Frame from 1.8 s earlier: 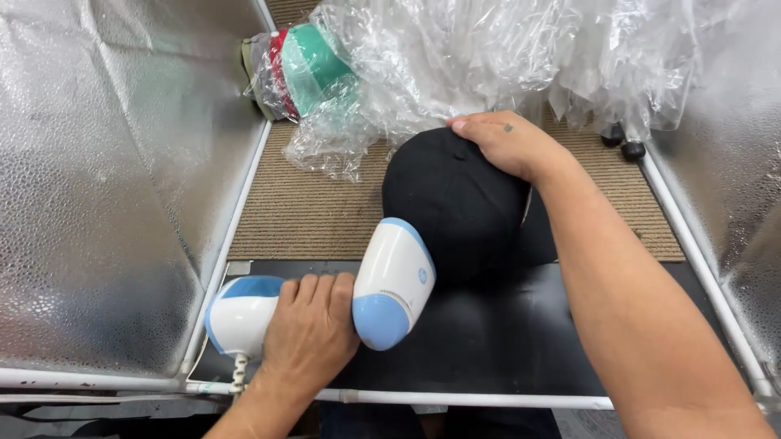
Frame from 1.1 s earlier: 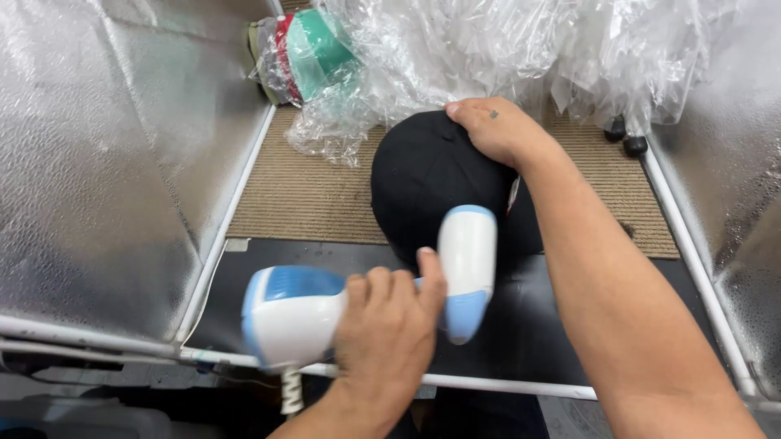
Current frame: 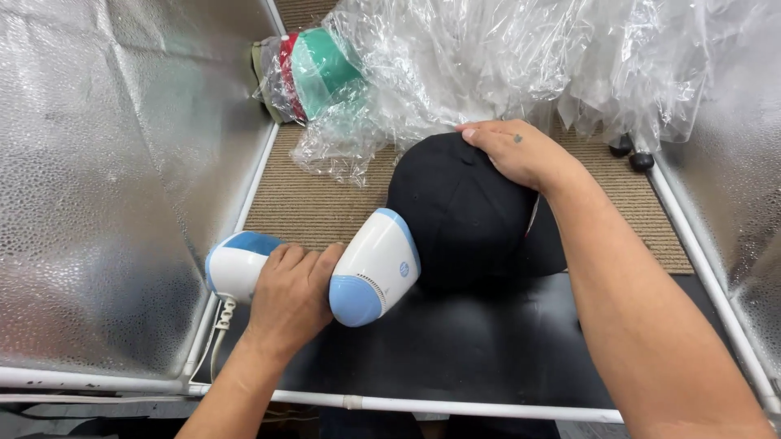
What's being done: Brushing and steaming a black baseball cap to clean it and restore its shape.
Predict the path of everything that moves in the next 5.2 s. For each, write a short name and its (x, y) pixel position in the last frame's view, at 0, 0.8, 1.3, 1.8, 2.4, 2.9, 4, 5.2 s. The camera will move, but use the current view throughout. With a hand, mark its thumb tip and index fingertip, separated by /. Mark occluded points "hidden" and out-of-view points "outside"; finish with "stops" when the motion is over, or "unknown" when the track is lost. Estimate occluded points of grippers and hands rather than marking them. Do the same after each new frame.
white and blue handheld steamer: (323, 271) (346, 301) (326, 208) (356, 198) (359, 208) (321, 243) (360, 308) (332, 221)
black baseball cap: (470, 210) (474, 208) (476, 216) (482, 216) (483, 224) (474, 210) (471, 209) (485, 212)
left hand: (326, 273)/(340, 244) (356, 322)/(350, 271) (353, 222)/(342, 153) (413, 200)/(396, 152) (410, 197)/(400, 160) (324, 253)/(328, 224) (384, 293)/(408, 271) (403, 215)/(380, 173)

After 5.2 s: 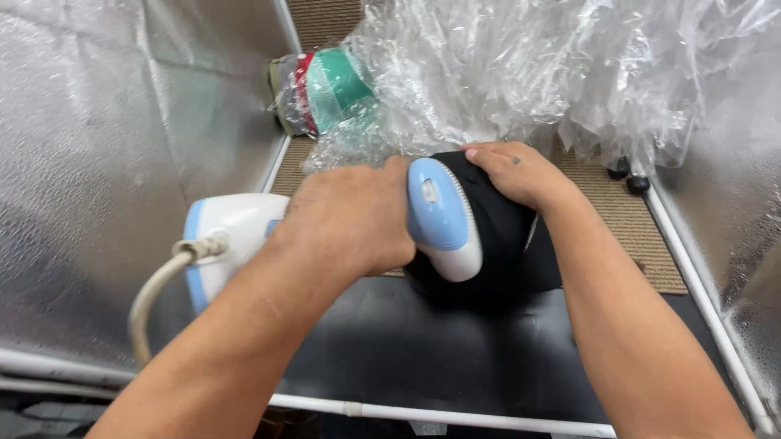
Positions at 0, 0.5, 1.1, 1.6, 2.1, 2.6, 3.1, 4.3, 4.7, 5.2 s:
white and blue handheld steamer: (342, 232) (337, 222) (301, 238) (373, 245) (382, 284) (344, 274) (348, 249) (391, 242) (386, 237) (414, 246)
left hand: (409, 229)/(387, 189) (403, 216)/(374, 172) (342, 239)/(317, 201) (392, 233)/(398, 211) (400, 277)/(403, 253) (373, 287)/(353, 235) (402, 249)/(387, 201) (444, 253)/(465, 218) (437, 245)/(457, 203) (466, 252)/(479, 218)
right hand: (472, 150)/(461, 148) (470, 151)/(461, 151) (521, 150)/(516, 152) (520, 270)/(558, 236) (539, 189)/(532, 167) (482, 156)/(479, 162) (484, 158)/(479, 166) (485, 161)/(480, 169) (487, 157)/(482, 168) (479, 160)/(476, 173)

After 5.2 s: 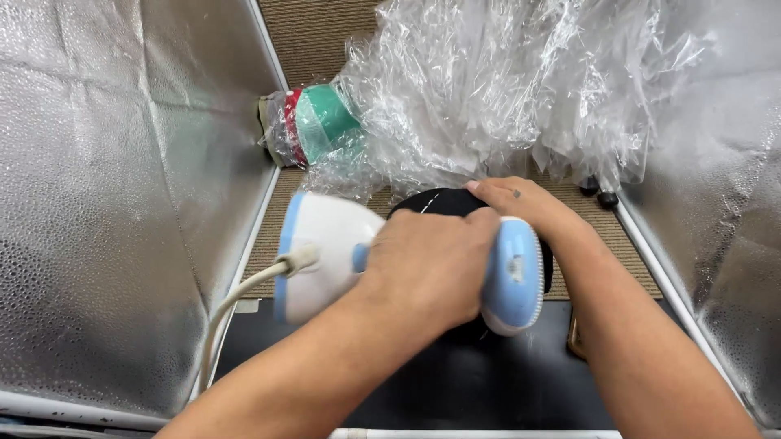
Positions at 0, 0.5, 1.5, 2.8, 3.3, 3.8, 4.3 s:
white and blue handheld steamer: (412, 265) (330, 296) (348, 248) (356, 323) (389, 341) (376, 340) (348, 274)
left hand: (463, 268)/(472, 235) (355, 297)/(351, 269) (394, 244)/(384, 198) (378, 316)/(386, 317) (411, 333)/(425, 330) (383, 357)/(385, 306) (394, 280)/(381, 225)

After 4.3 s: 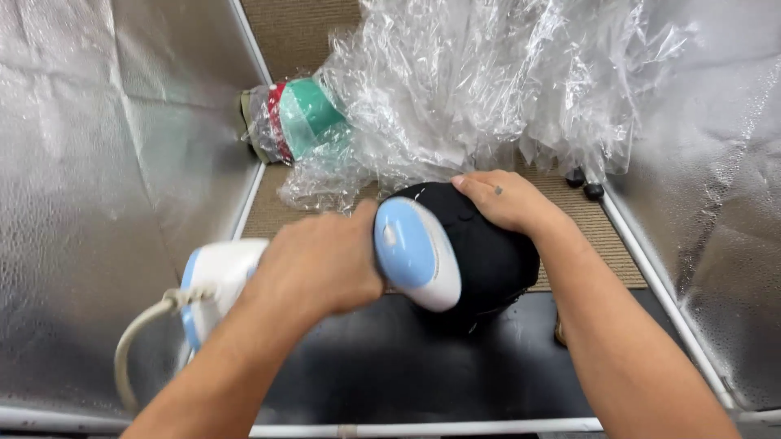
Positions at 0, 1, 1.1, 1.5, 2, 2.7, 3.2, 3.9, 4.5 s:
white and blue handheld steamer: (332, 271) (325, 288) (333, 263) (333, 231) (378, 295) (339, 299) (346, 228) (393, 213) (374, 239)
black baseball cap: (464, 251) (459, 251) (463, 251) (457, 247) (473, 257) (463, 265) stops
left hand: (379, 277)/(365, 221) (349, 304)/(334, 256) (360, 272)/(344, 220) (364, 217)/(344, 191) (397, 277)/(392, 257) (363, 297)/(348, 246) (401, 218)/(375, 178) (447, 199)/(441, 178) (423, 230)/(417, 197)
right hand: (460, 177)/(454, 181) (457, 171)/(450, 180) (457, 171)/(450, 180) (519, 148)/(508, 154) (532, 237)/(541, 201) (462, 166)/(458, 173) (464, 163)/(463, 170) (466, 175)/(461, 180) (467, 167)/(460, 175)

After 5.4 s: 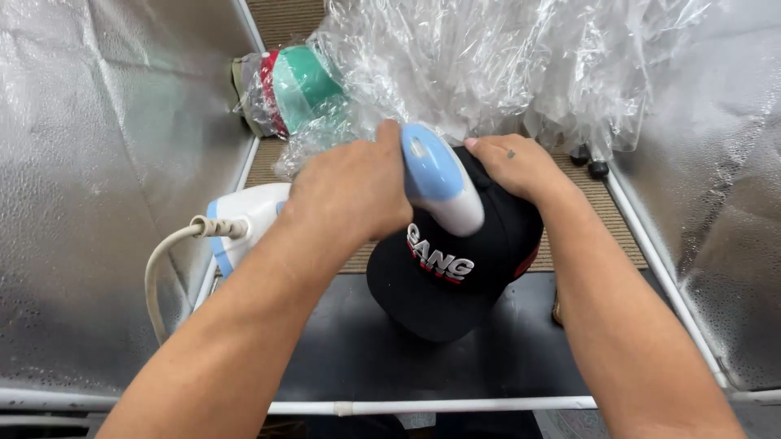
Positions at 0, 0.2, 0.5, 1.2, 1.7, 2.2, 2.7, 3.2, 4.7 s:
white and blue handheld steamer: (351, 205) (382, 226) (360, 200) (342, 272) (401, 345) (385, 323) (361, 308) (397, 310) (305, 313)
black baseball cap: (456, 244) (459, 244) (455, 247) (467, 241) (464, 236) stops
left hand: (407, 196)/(384, 154) (432, 211)/(429, 179) (415, 185)/(401, 153) (378, 271)/(341, 226) (436, 325)/(411, 297) (409, 288)/(394, 283) (403, 309)/(354, 261) (425, 298)/(454, 282) (332, 320)/(356, 284)
right hand: (470, 138)/(465, 145) (471, 146)/(461, 149) (474, 143)/(465, 152) (476, 140)/(474, 146) (470, 138)/(467, 150) (472, 139)/(464, 154) (472, 136)/(466, 159) (472, 138)/(467, 153) (472, 141)/(470, 165)

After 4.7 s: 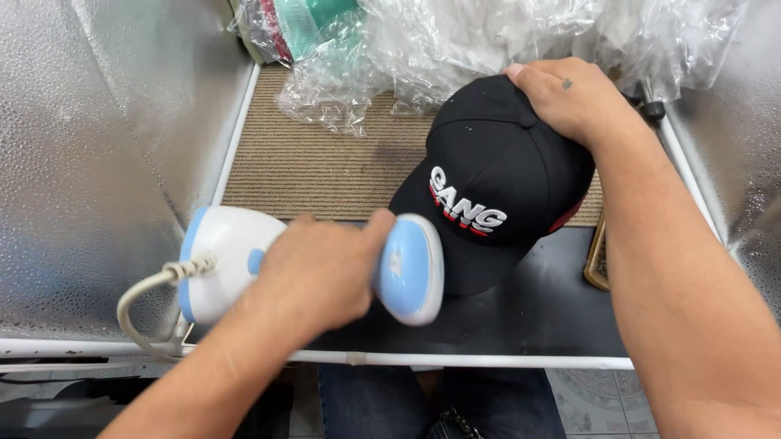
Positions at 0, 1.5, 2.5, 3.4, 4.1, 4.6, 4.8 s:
white and blue handheld steamer: (317, 266) (360, 154) (192, 85) (194, 96) stops
black baseball cap: (495, 183) (485, 194) (489, 189) (483, 194) (479, 180) (475, 183) (473, 184)
wooden bristle brush: (599, 254) (599, 254) (599, 254) (627, 241) (674, 246) (651, 213) (664, 159)
left hand: (347, 273)/(373, 235) (414, 150)/(423, 109) (226, 82)/(148, 79) (265, 154)/(205, 149) (430, 254)/(411, 239) (440, 267)/(429, 250) (442, 272)/(427, 251)
right hand: (518, 68)/(509, 101) (516, 67)/(503, 85) (517, 60)/(503, 85) (573, 265)/(624, 215) (669, 241)/(638, 219) (670, 199)/(644, 171) (656, 182)/(647, 130)

